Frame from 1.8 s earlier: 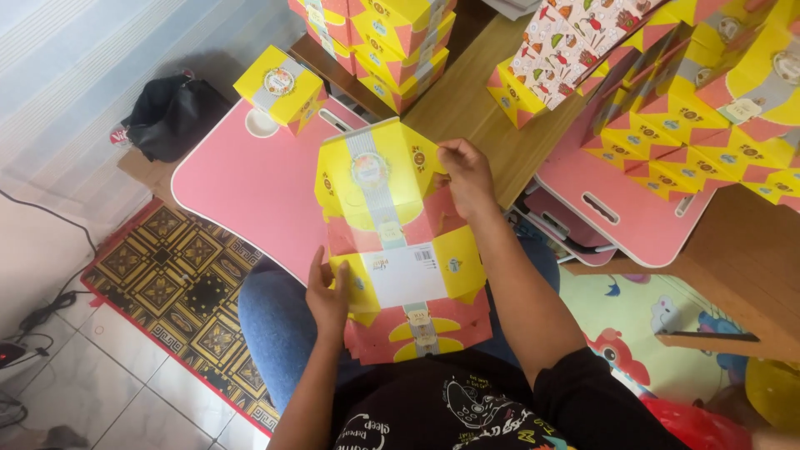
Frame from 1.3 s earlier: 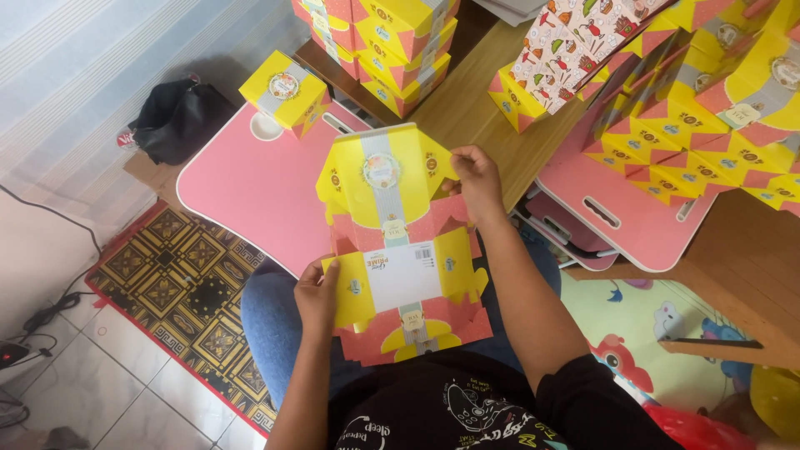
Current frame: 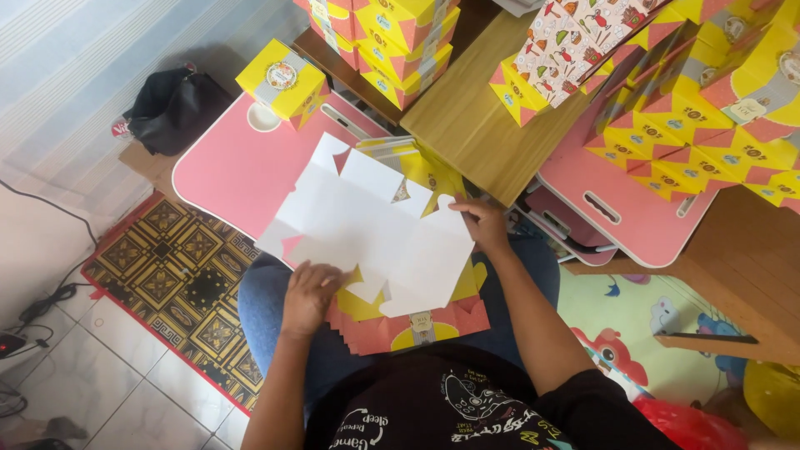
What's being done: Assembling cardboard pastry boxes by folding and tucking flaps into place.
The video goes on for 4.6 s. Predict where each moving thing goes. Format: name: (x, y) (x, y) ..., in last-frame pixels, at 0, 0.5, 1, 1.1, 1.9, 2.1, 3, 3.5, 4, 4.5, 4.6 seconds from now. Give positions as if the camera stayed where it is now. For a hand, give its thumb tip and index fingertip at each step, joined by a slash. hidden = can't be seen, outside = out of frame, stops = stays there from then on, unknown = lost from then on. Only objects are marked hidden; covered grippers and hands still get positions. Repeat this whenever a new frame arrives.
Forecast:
yellow and pink pastry box blank: (366, 228) (348, 223) (344, 222) stops
left hand: (339, 279)/(346, 278) (382, 259)/(382, 225) (425, 249)/(404, 218) (427, 248)/(403, 218) (430, 267)/(404, 221) (429, 267)/(403, 221) (422, 285)/(404, 218) stops
right hand: (458, 211)/(450, 206) (441, 230)/(437, 201) (450, 246)/(450, 225) (444, 253)/(448, 233) (423, 245)/(439, 237) (434, 239)/(438, 238) (420, 279)/(436, 238) (432, 254)/(437, 242) (435, 240)/(442, 210) (434, 242)/(432, 229) (433, 241)/(429, 232)

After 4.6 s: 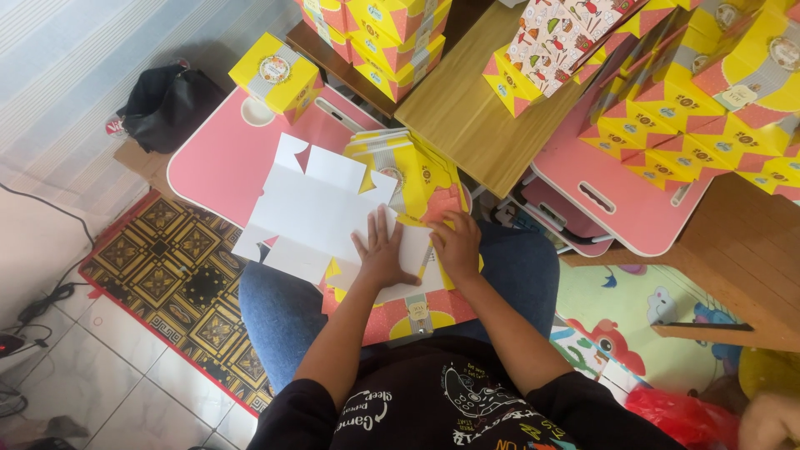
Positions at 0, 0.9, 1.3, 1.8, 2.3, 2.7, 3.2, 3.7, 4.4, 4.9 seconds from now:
left hand: (418, 276)/(399, 216) (423, 260)/(398, 216) (421, 263)/(398, 218) (421, 258)/(398, 215) (422, 255)/(388, 208) (402, 235)/(393, 214) (399, 240)/(393, 215) (402, 244)/(394, 219) (401, 246)/(376, 216) (401, 245)/(373, 219)
right hand: (430, 233)/(426, 224) (425, 234)/(419, 225) (419, 230)/(407, 220) (425, 235)/(412, 220) (436, 241)/(435, 220) (435, 244)/(438, 235) (413, 224)/(411, 208) (394, 223)/(387, 205) (396, 226)/(381, 220) (381, 219)/(369, 206)

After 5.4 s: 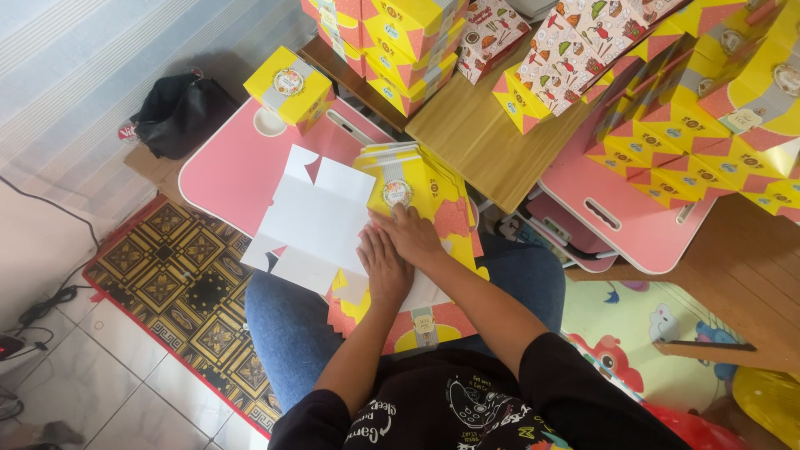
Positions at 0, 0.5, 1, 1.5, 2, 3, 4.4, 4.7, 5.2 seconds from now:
yellow and pink pastry box blank: (348, 228) (346, 229) (352, 231) (352, 198) (404, 199) (381, 221) (388, 208) stops
left hand: (413, 257)/(383, 229) (409, 257)/(384, 229) (408, 260)/(384, 230) (442, 354)/(444, 342) (379, 292)/(380, 289) (308, 261)/(298, 258) (404, 235)/(400, 205) (415, 238)/(408, 208) (426, 242)/(410, 208)
right hand: (382, 227)/(371, 214) (385, 229)/(370, 218) (389, 224)/(389, 218) (413, 244)/(414, 243) (423, 238)/(425, 244) (432, 277)/(422, 259) (432, 244)/(438, 229) (425, 250)/(432, 239) (452, 296)/(445, 258)

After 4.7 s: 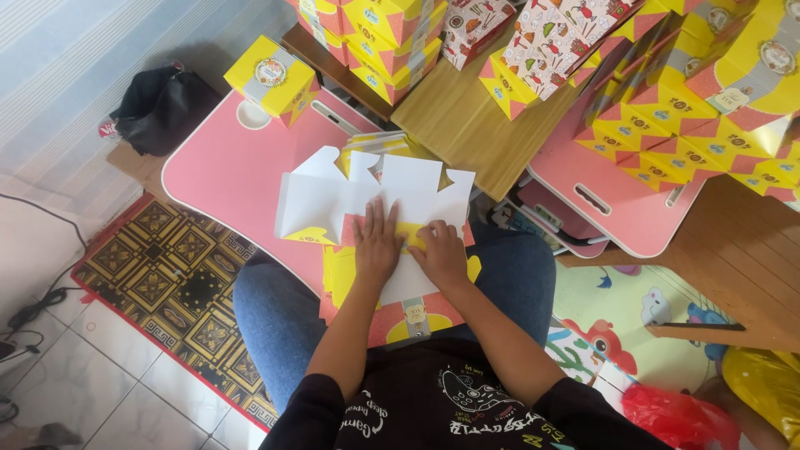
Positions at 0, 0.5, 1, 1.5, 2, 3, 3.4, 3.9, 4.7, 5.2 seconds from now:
yellow and pink pastry box blank: (375, 205) (374, 205) (374, 206) (374, 206) (376, 204) (360, 199) stops
right hand: (414, 246)/(420, 235) (442, 292)/(434, 254) (446, 257)/(446, 255) (444, 242)/(448, 232) (436, 246)/(435, 245) (424, 255)/(417, 253) (443, 218)/(462, 198) (434, 210)/(458, 188) (432, 223)/(426, 209) (423, 224)/(422, 208)

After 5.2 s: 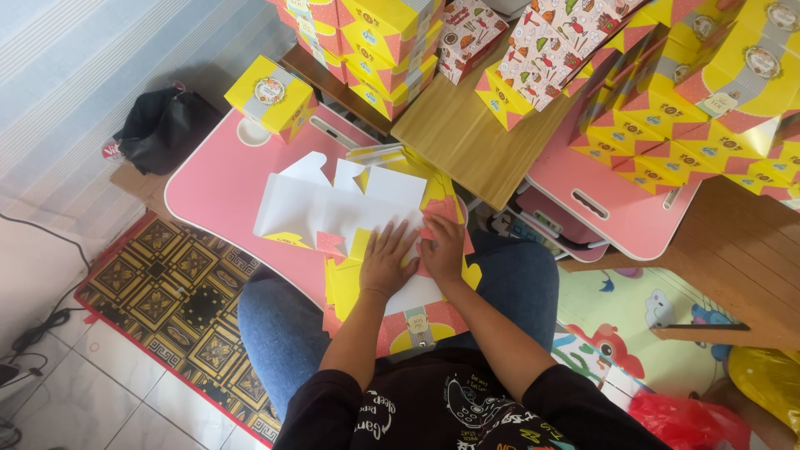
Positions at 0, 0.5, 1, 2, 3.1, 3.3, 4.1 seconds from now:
left hand: (418, 257)/(420, 229) (417, 258)/(420, 231) (417, 259)/(418, 228) (418, 260)/(412, 224) (419, 259)/(398, 224) stops
right hand: (423, 233)/(422, 219) (420, 236)/(421, 220) (425, 213)/(430, 213) (424, 217)/(415, 204) (396, 225)/(378, 207) (379, 239)/(373, 211) (380, 236)/(377, 207)

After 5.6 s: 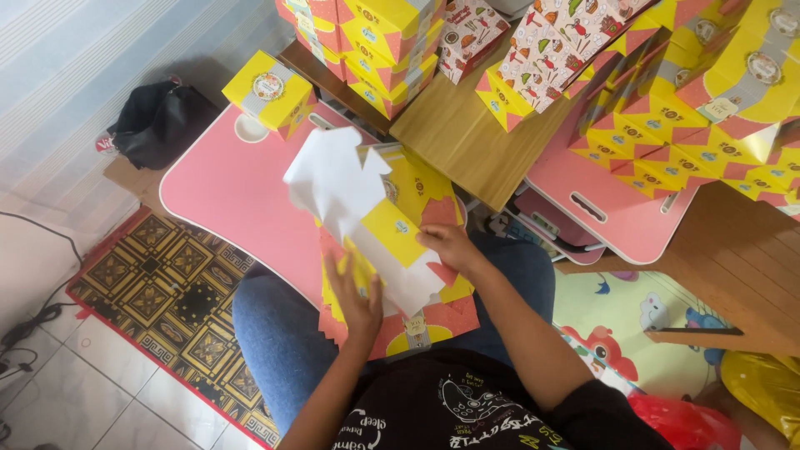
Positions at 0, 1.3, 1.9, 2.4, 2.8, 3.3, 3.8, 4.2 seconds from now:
left hand: (375, 276)/(353, 253) (331, 209)/(335, 189) (400, 269)/(397, 239) (381, 251)/(383, 229) (378, 254)/(389, 239) (383, 252)/(386, 228) (388, 248)/(381, 220) (389, 246)/(380, 219)
right hand: (419, 237)/(414, 242) (417, 250)/(412, 238) (404, 256)/(406, 252) (419, 254)/(416, 248) (438, 237)/(428, 233) (424, 246)/(429, 229) (416, 240)/(413, 218) (406, 231)/(395, 207)

